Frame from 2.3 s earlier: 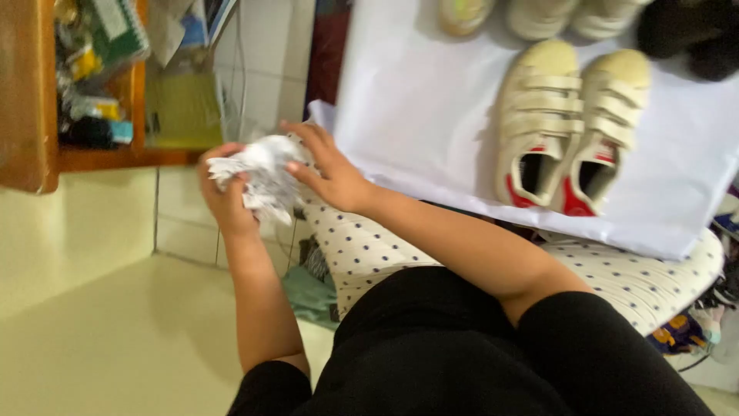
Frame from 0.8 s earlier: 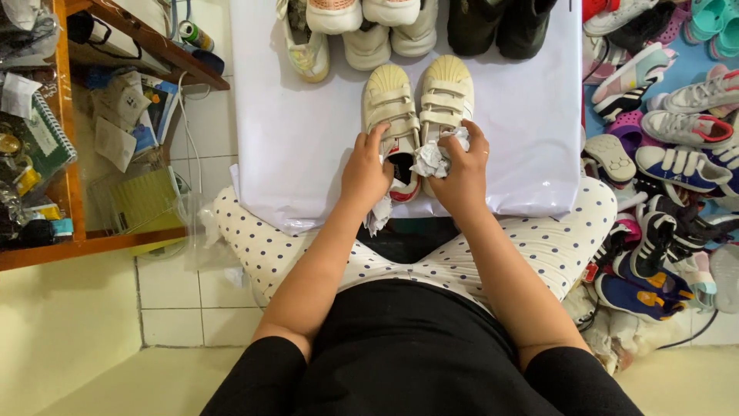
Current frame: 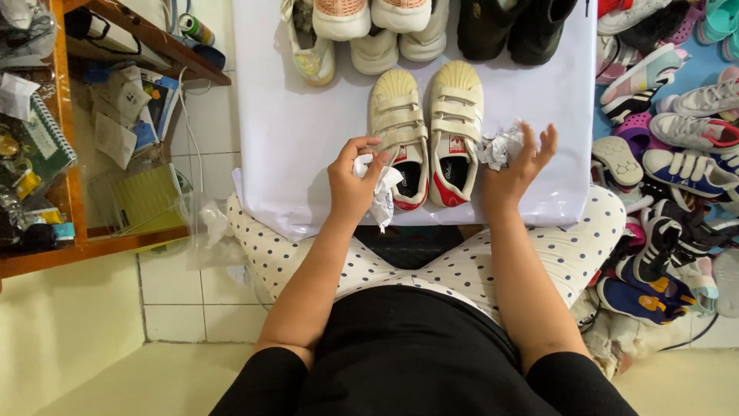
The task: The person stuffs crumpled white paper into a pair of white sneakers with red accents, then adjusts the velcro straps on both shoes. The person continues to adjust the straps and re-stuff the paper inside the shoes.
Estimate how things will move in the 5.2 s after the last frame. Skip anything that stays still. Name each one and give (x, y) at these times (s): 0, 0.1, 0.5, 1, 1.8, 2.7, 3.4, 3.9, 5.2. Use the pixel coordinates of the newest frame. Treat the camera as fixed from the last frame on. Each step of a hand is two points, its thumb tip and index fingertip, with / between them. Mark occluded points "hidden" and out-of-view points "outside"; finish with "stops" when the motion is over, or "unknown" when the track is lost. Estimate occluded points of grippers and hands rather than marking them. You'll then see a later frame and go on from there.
crumpled white paper wad: (380, 185) (380, 184) (378, 183) (394, 179) (412, 158) (418, 143) (406, 147) (407, 151) (425, 140)
left hand: (389, 152)/(378, 143) (392, 151)/(379, 143) (372, 143)/(369, 131) (382, 149)/(360, 130) (376, 169)/(385, 114) (413, 139)/(398, 126) (412, 131)/(393, 114) (413, 137)/(398, 128) (409, 139)/(412, 137)
right hand: (489, 146)/(521, 126) (491, 139)/(531, 127) (487, 157)/(515, 133) (409, 188)/(410, 143) (424, 174)/(431, 123) (405, 173)/(437, 132) (381, 202)/(413, 126) (386, 195)/(416, 127) (431, 152)/(439, 135)

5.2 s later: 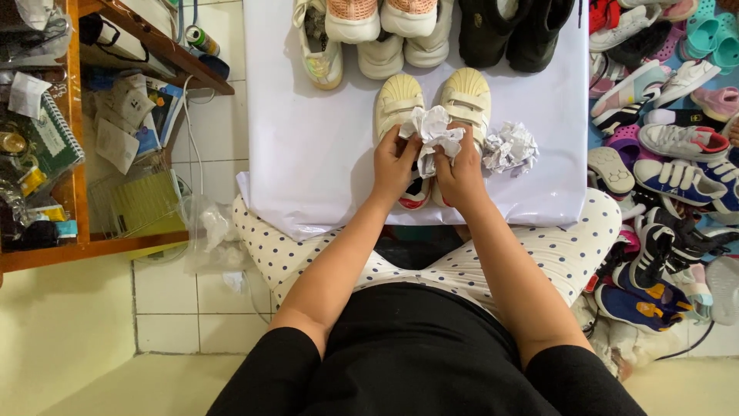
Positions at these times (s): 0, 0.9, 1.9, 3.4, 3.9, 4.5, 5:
white velcro sneaker with red heel: (401, 116) (401, 116) (407, 140) (402, 127) stops
crumpled white paper wad: (432, 135) (443, 125) (459, 146) (407, 159) stops
left hand: (416, 135)/(418, 133) (409, 172)/(396, 145) (405, 167)/(408, 128) (407, 147)/(406, 126) (409, 155)/(407, 129) (410, 165)/(404, 127) (413, 162)/(404, 129)
right hand: (437, 147)/(445, 130) (449, 142)/(455, 129) (460, 161)/(472, 151) (414, 173)/(419, 168) (411, 165)/(417, 171) stops

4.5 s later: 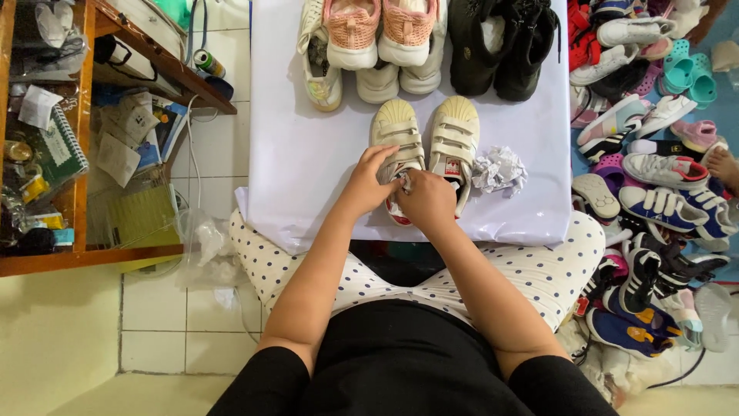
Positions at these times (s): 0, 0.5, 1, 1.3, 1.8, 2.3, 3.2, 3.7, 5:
crumpled white paper wad: (499, 171) (499, 171) (503, 160) (498, 167) (496, 133) (499, 138) (514, 142) stops
left hand: (404, 184)/(399, 148) (407, 181)/(399, 150) (381, 160)/(381, 150) (378, 166)/(374, 152) (382, 169)/(375, 157) (381, 168)/(373, 158) (381, 170)/(375, 165) (379, 153)/(379, 169) (421, 143)/(407, 156)
right hand: (403, 187)/(410, 193) (404, 187)/(411, 192) (498, 156)/(509, 163) (495, 180)/(507, 156) (497, 135)/(509, 119) (494, 131)/(525, 101) (410, 136)/(410, 121) (390, 157)/(397, 138) (397, 158)/(391, 121)

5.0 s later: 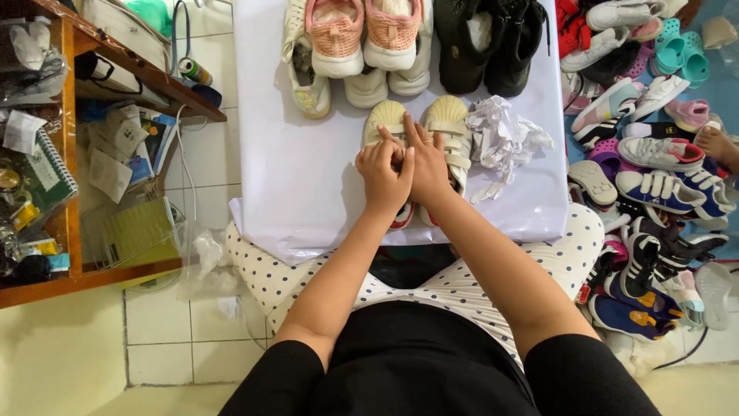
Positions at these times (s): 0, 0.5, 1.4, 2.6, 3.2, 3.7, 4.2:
left hand: (411, 148)/(399, 162) (405, 157)/(386, 133) (393, 154)/(387, 130) (409, 164)/(386, 130) (410, 170)/(387, 131) (398, 165)/(387, 131) (380, 164)/(395, 143)
right hand: (388, 163)/(380, 127) (387, 158)/(384, 136) (403, 143)/(392, 134) (417, 135)/(401, 136) (447, 124)/(421, 124) (441, 128)/(432, 132) (422, 138)/(422, 137)

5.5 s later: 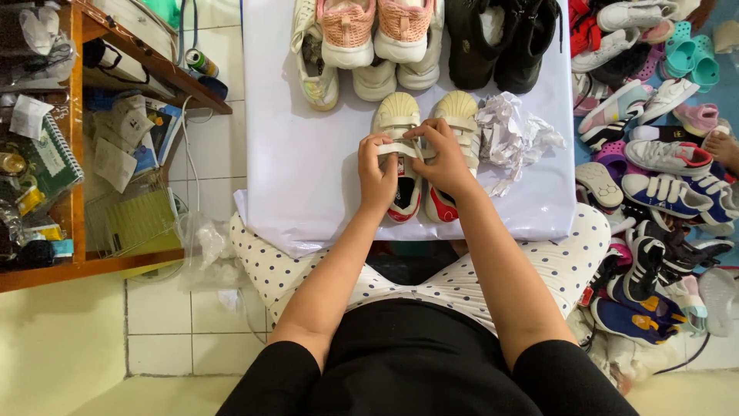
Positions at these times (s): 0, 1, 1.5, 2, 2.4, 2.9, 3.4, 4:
left hand: (390, 153)/(390, 149) (372, 146)/(376, 144) (349, 156)/(363, 177) (406, 150)/(403, 128) (390, 148)/(380, 135) (396, 152)/(382, 134) (278, 144)/(247, 133) (270, 145)/(250, 166)
right hand: (413, 161)/(406, 138) (421, 156)/(412, 137) (423, 154)/(413, 138) (425, 153)/(424, 120) (425, 155)/(417, 128) (399, 143)/(395, 126) (385, 139)/(382, 129) (384, 132)/(381, 123)

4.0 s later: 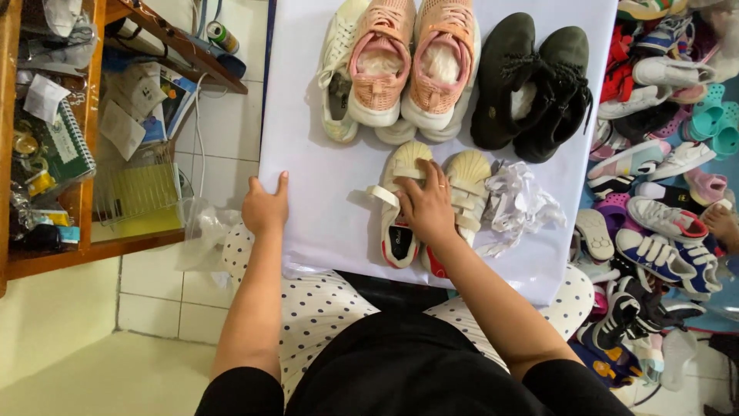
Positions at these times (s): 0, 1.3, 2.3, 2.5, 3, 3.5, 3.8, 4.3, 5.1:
white velcro sneaker with red heel: (402, 203) (411, 214) (415, 212) stops
left hand: (287, 174)/(265, 188) (407, 213)/(413, 196) (402, 213)/(397, 173) (402, 214)/(402, 173) (406, 216)/(410, 176) (414, 213)/(410, 178) stops
right hand: (398, 192)/(397, 181) (408, 194)/(406, 193) (431, 189)/(431, 181) (441, 182)/(442, 178) (420, 219)/(422, 209) (422, 213)/(424, 203) (425, 212)/(427, 200) (420, 212)/(423, 204) (440, 209)/(427, 202)

